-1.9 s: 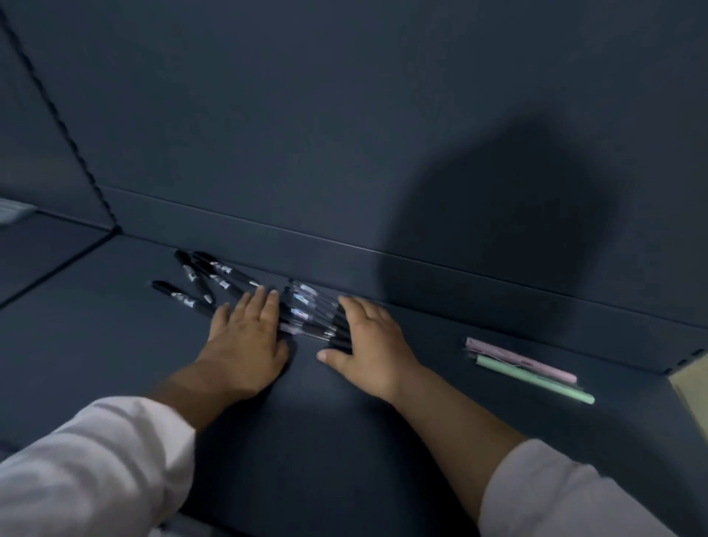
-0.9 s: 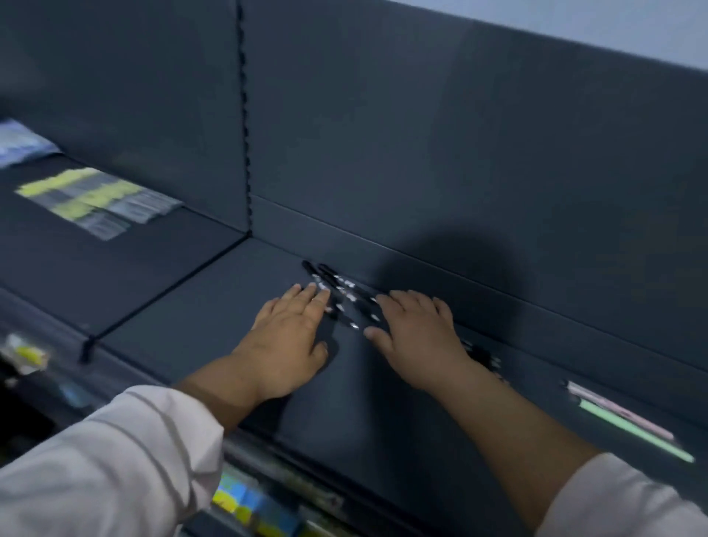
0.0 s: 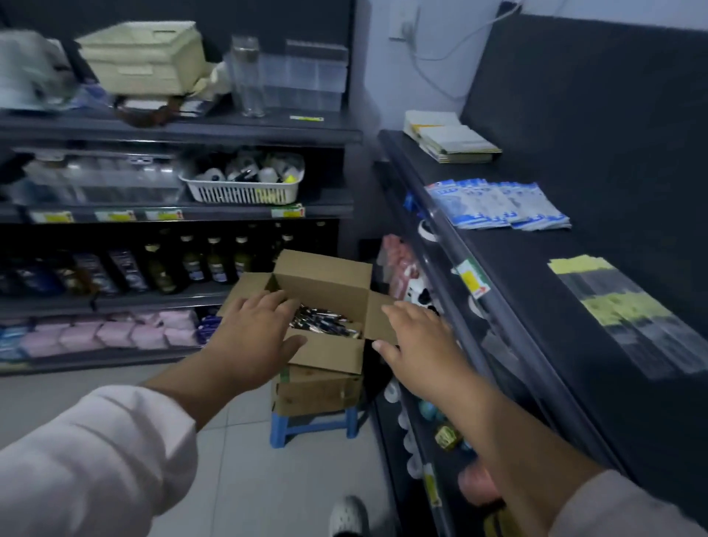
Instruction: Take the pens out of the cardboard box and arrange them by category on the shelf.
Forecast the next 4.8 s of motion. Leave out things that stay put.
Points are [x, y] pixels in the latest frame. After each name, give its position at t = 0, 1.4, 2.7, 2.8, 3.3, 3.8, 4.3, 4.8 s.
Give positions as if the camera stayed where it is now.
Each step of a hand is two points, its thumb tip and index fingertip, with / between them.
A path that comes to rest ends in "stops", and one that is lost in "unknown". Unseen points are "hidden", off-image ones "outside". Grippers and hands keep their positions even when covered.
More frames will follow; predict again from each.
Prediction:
small bunch of clear and black pens: hidden hidden [303, 311] [306, 302] [312, 262] [333, 227] [430, 250] [657, 479]
bunch of assorted pens: hidden hidden [338, 296] [340, 290] [345, 271] [371, 235] [493, 250] outside
left hand: [310, 330]/[302, 290] [299, 330]/[308, 305] [301, 309]/[305, 306] [304, 303]/[308, 299] [309, 268]/[313, 265] [341, 232]/[341, 228] [456, 237]/[460, 249] outside
right hand: [374, 334]/[382, 298] [315, 340]/[328, 317] [331, 305]/[332, 296] [332, 299]/[334, 290] [334, 260]/[340, 258] [361, 218]/[363, 227] [476, 227]/[485, 238] outside

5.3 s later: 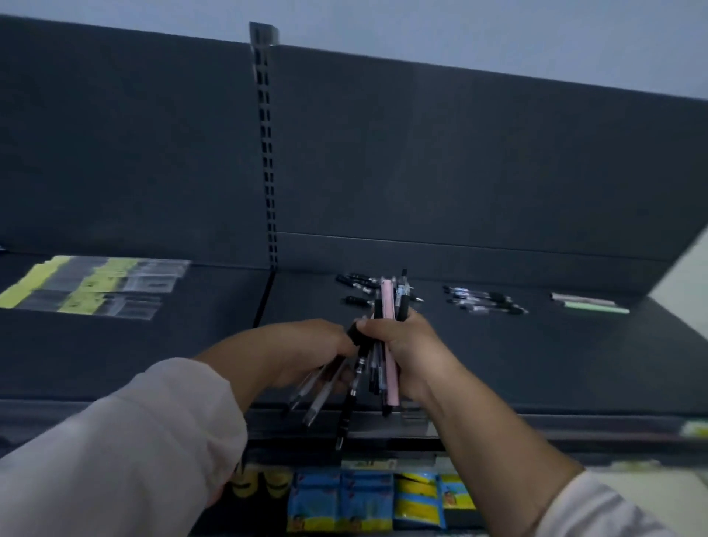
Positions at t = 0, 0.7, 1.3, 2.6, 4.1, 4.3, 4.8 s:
small bunch of clear and black pens: [321, 382] [453, 325] [452, 340] hidden hidden [450, 345] [450, 345]
bunch of assorted pens: [386, 341] [532, 335] [560, 323] [451, 299] [525, 297] [545, 301] [563, 314]
black pen with white label: hidden hidden [511, 335] [376, 327] [364, 323] stops
left hand: [353, 348]/[357, 359] [460, 311]/[448, 315] [496, 327]/[483, 311] [380, 307]/[376, 293] [509, 310]/[511, 310] [498, 310]/[499, 311] [491, 304]/[496, 305]
right hand: [357, 328]/[366, 322] [520, 313]/[519, 315] [545, 302]/[544, 303] [432, 282]/[425, 283] [504, 274]/[502, 278] [520, 275]/[523, 279] [536, 301]/[540, 296]

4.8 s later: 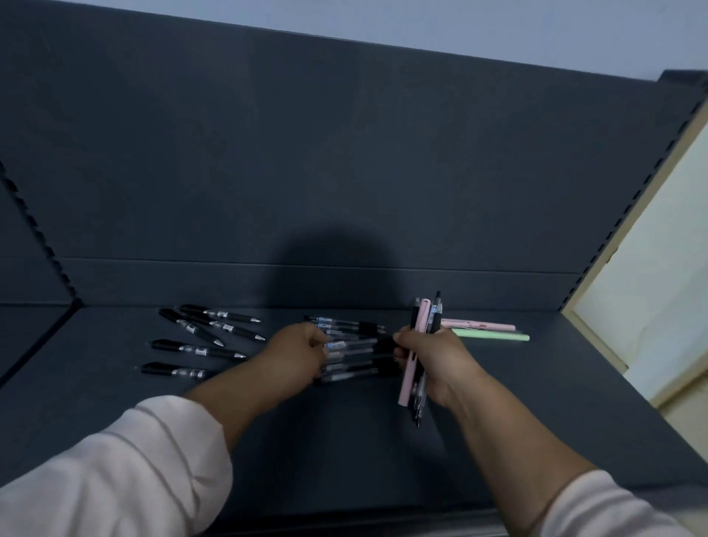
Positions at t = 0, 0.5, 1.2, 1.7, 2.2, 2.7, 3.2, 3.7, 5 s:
bunch of assorted pens: [424, 357] [405, 339] [405, 333] [490, 346] [409, 331] [361, 333] [395, 335] [396, 328] [386, 313]
pink pen: hidden hidden [380, 321] [472, 352] [492, 343] stops
left hand: [328, 348]/[332, 350] [359, 335]/[347, 341] [375, 335]/[373, 357] [364, 366]/[364, 339] [395, 335]/[400, 355] [329, 342]/[335, 351] [298, 338]/[308, 326] [354, 339]/[354, 345] [339, 352]/[326, 354]
right hand: [393, 339]/[399, 332] [380, 307]/[388, 319] [377, 315]/[377, 309] [492, 346]/[478, 331] [390, 311]/[388, 299] [336, 306]/[325, 303] [366, 322]/[367, 317] [380, 298]/[367, 298] [376, 290]/[368, 303]

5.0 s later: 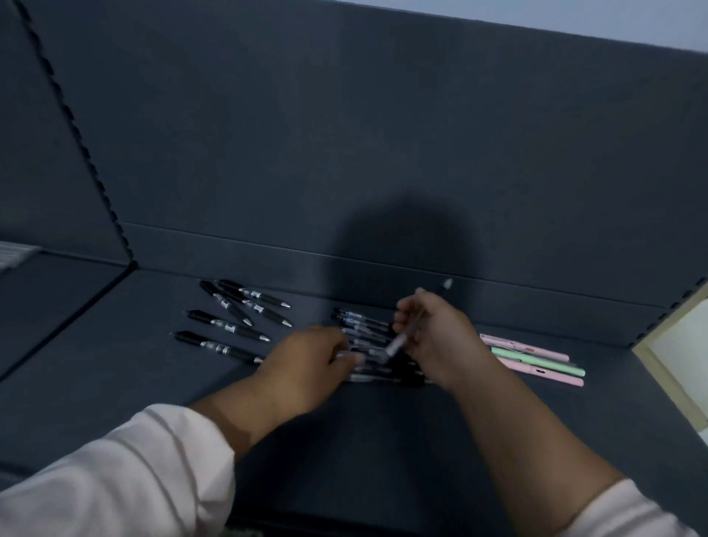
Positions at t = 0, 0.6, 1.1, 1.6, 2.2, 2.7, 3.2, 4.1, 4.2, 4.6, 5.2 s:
bunch of assorted pens: [417, 321] [401, 356] hidden hidden hidden hidden hidden hidden hidden hidden hidden
left hand: [360, 354]/[347, 354] [360, 387]/[364, 387] [204, 460]/[204, 413] outside unknown
right hand: [410, 294]/[398, 308] [422, 357]/[429, 348] [290, 412]/[289, 384] outside outside outside outside outside outside outside outside

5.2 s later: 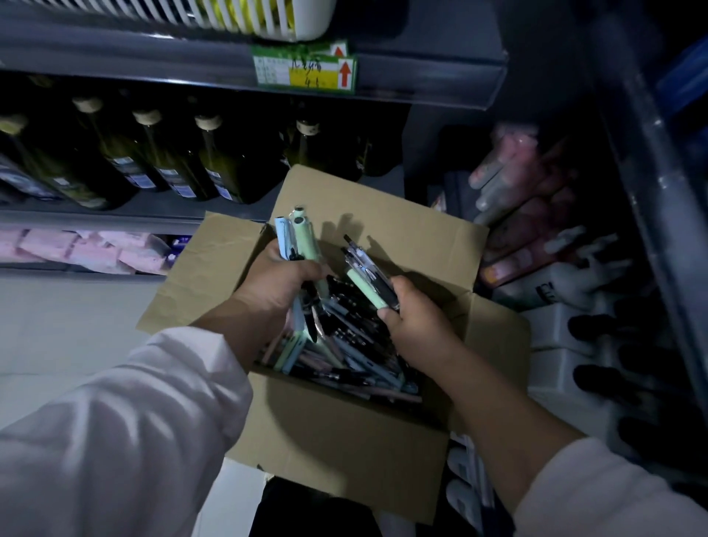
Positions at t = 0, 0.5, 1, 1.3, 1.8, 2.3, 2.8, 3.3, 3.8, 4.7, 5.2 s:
bunch of pastel and black pens: [302, 266] [302, 252] [341, 263] [419, 294] hidden hidden hidden hidden hidden hidden hidden
bunch of clear and black pens: [374, 279] [395, 273] [464, 280] [671, 373] hidden hidden hidden hidden hidden hidden hidden
left hand: [323, 275]/[320, 253] [325, 250]/[319, 246] [380, 254]/[359, 252] [492, 293]/[444, 275] unknown
right hand: [379, 305]/[379, 290] [392, 298]/[394, 273] [442, 307]/[439, 285] [636, 423]/[638, 382] unknown

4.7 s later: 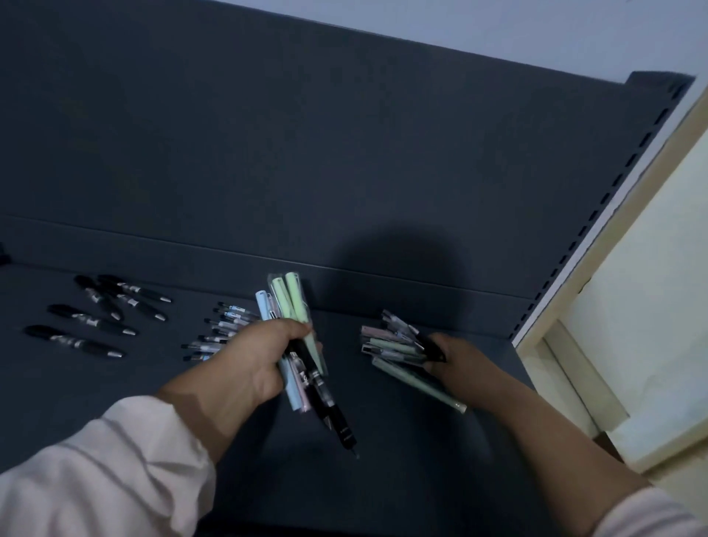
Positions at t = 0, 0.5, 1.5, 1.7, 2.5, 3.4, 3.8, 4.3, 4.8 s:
bunch of pastel and black pens: [293, 341] [265, 335] [110, 329] [118, 330] [17, 339] outside outside outside [89, 333]
bunch of clear and black pens: [418, 341] [389, 342] [284, 332] [284, 330] [195, 282] [97, 308] hidden hidden hidden
mint green pen: [418, 384] hidden hidden hidden hidden [403, 377] stops
black pen with silver bands: hidden hidden hidden hidden hidden hidden outside [40, 370] [245, 364]
left hand: [311, 334]/[315, 332] [284, 327]/[289, 324] [136, 321]/[140, 318] [145, 322]/[149, 319] [49, 329]/[54, 323] outside outside [10, 322]/[14, 317] [114, 324]/[119, 321]
right hand: [424, 365]/[423, 357] [382, 357]/[371, 338] [274, 342]/[260, 338] [273, 340]/[258, 338] [171, 281]/[170, 303] [90, 308]/[120, 295] outside [90, 393]/[94, 375] [268, 383]/[266, 373]

